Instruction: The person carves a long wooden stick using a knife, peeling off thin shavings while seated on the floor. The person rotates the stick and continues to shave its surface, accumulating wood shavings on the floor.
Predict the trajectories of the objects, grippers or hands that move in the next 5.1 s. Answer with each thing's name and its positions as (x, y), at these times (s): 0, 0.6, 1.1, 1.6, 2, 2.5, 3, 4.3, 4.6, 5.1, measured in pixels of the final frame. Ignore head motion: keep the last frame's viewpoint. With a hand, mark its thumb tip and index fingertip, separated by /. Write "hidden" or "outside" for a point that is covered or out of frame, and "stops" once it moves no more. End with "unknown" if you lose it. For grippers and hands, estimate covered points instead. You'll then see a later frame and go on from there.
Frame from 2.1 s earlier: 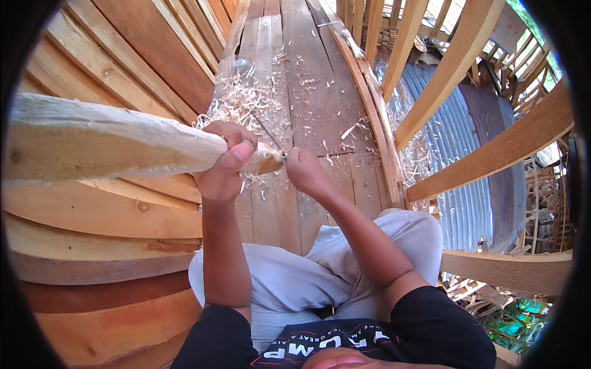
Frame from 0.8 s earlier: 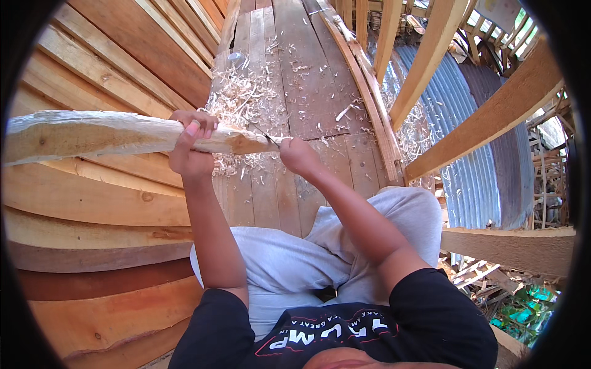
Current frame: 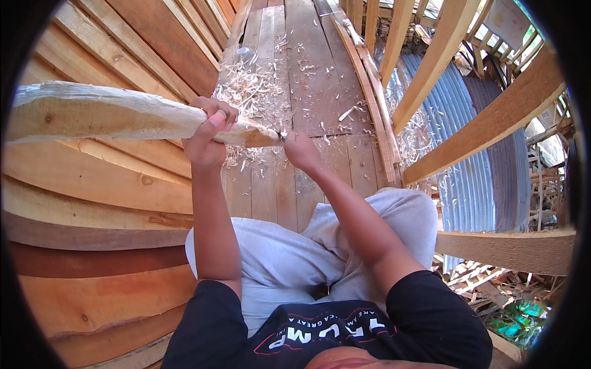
long pale wooden stick: (180, 120) (176, 120) (173, 121) (182, 125) (175, 142) (175, 142) (176, 139) (180, 129) (162, 139) (160, 139)
carving knife: (280, 136) (292, 139) (273, 140) (271, 132) (282, 142) (295, 145) (289, 144) (279, 135) (282, 143) (286, 145)
left hand: (217, 119)/(211, 120) (208, 119)/(203, 122) (204, 113)/(198, 113) (211, 122)/(204, 125) (196, 152)/(191, 151) (195, 151)/(189, 149) (197, 149)/(191, 146) (198, 137)/(194, 132) (173, 145)/(172, 143) (175, 145)/(178, 139)
right hand: (291, 134)/(291, 146) (299, 148)/(300, 153) (280, 142)/(281, 150) (286, 136)/(286, 148) (287, 138)/(292, 152) (299, 145)/(305, 153) (293, 145)/(300, 153) (291, 139)/(295, 156) (287, 147)/(287, 155) (293, 152)/(296, 155)

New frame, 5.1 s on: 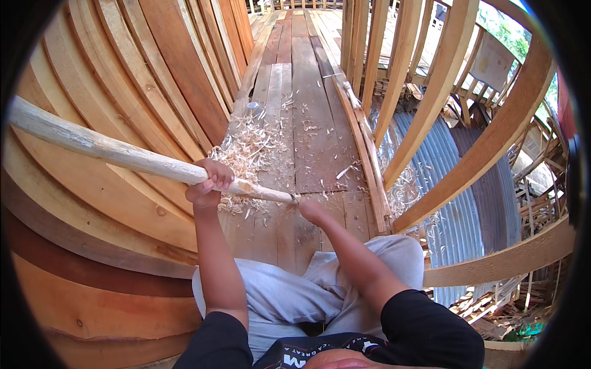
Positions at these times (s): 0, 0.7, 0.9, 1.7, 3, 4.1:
long pale wooden stick: (185, 173) (175, 182) (183, 178) (224, 159) (230, 135) (239, 115)
carving knife: (294, 196) (272, 192) (273, 193) (282, 186) (289, 191) (304, 191)
left hand: (209, 182)/(211, 177) (220, 243)/(197, 207) (184, 281)/(162, 256) (226, 351)/(210, 337) (174, 332)/(160, 318) (259, 101)/(254, 104)
right hand: (300, 203)/(301, 207) (273, 205)/(277, 192) (276, 203)/(277, 192) (281, 199)/(281, 188) (283, 199)/(282, 191) (305, 184)/(306, 187)

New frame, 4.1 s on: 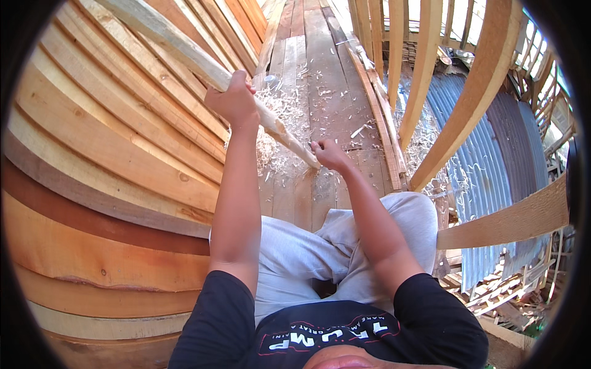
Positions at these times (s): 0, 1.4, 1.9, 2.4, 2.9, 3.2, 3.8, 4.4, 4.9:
long pale wooden stick: (226, 85) (248, 60) (233, 58) (232, 63) (248, 65) (259, 60) (219, 95) (193, 141) (198, 138)
carving knife: (313, 151) (312, 124) (301, 123) (302, 120) (307, 120) (322, 138) (295, 126) (283, 139) (297, 138)
left hand: (242, 71)/(238, 74) (266, 52)/(260, 52) (248, 50)/(245, 56) (248, 54)/(244, 62) (264, 58)/(264, 67) (274, 53)/(273, 56) (238, 82)/(234, 89) (207, 126)/(203, 131) (217, 123)/(212, 129)
right hand: (312, 144)/(315, 147) (323, 130)/(320, 142) (316, 128)/(313, 141) (315, 126)/(313, 139) (317, 122)/(315, 133) (328, 138)/(328, 145) (305, 127)/(305, 141) (302, 139)/(305, 153) (306, 144)/(313, 155)

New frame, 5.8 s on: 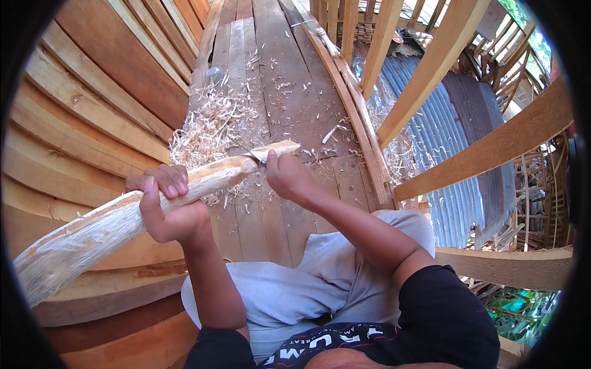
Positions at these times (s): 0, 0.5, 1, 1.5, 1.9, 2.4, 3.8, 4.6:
carving knife: (256, 159) (241, 162) (268, 151) (294, 146) (284, 151) (285, 148) stops
right hand: (274, 153)/(280, 173) (268, 159)/(277, 178) (283, 148)/(289, 165) (304, 149)/(308, 158) (291, 150)/(299, 161) (292, 148)/(298, 161) (291, 146)/(296, 161) (297, 145)/(301, 160)

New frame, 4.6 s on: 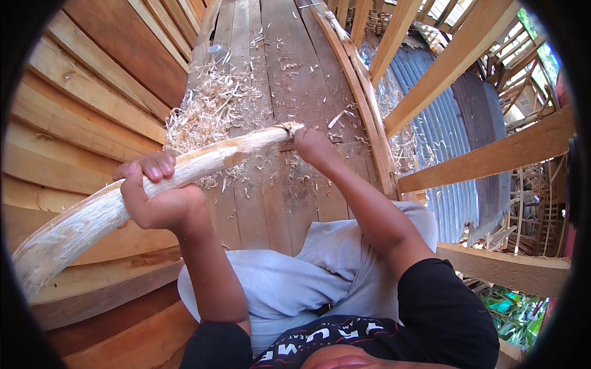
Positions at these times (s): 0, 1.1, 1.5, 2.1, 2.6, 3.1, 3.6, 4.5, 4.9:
long pale wooden stick: (129, 196) (128, 200) (128, 198) (128, 201) (129, 201) (129, 200) (130, 199) (135, 191) (149, 170)
carving knife: (288, 131) (282, 131) (280, 129) (274, 132) (277, 132) (289, 131) (270, 134) (313, 142) (312, 114)
left hand: (135, 167)/(137, 178) (129, 168)/(137, 181) (132, 167)/(135, 180) (127, 164)/(132, 178) (127, 164)/(134, 178) (129, 167)/(134, 181) (126, 165)/(133, 177) (136, 158)/(134, 170) (185, 141)/(143, 144)
right hand: (299, 129)/(303, 145) (291, 128)/(297, 144) (289, 125)/(293, 142) (288, 129)/(292, 145) (290, 127)/(293, 143) (302, 134)/(308, 144) (286, 132)/(293, 151) (315, 136)/(323, 143) (311, 122)/(315, 132)

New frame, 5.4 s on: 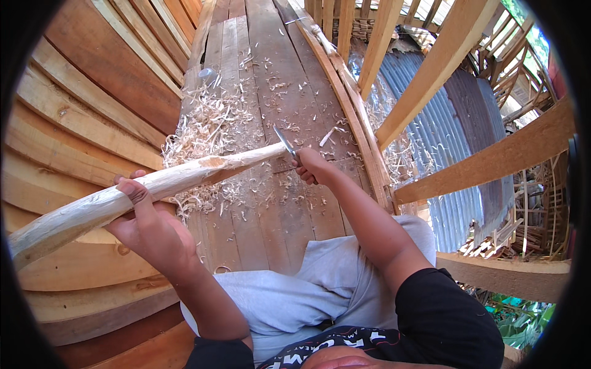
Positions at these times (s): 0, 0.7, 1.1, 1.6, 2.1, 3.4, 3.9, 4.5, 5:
long pale wooden stick: (134, 192) (130, 208) (129, 218) (136, 221) (138, 222) (133, 228) (129, 223) (129, 232) (128, 231)
carving knife: (290, 149) (283, 153) (286, 146) (282, 144) (288, 148) (277, 163) (282, 161) (258, 165) (262, 163)
left hand: (125, 180)/(106, 185) (130, 178)/(133, 180) (132, 190)/(139, 201) (144, 192)/(148, 203) (156, 191)/(156, 201) (151, 206)/(148, 211) (146, 202)/(142, 208) (143, 206)/(141, 210) (143, 213)/(141, 217)
right hand: (298, 158)/(299, 164) (290, 157)/(293, 169) (293, 150)/(294, 165) (284, 148)/(297, 167) (290, 143)/(305, 160) (282, 164)/(286, 171) (287, 160)/(292, 173) (279, 160)/(284, 174) (282, 166)/(287, 172)

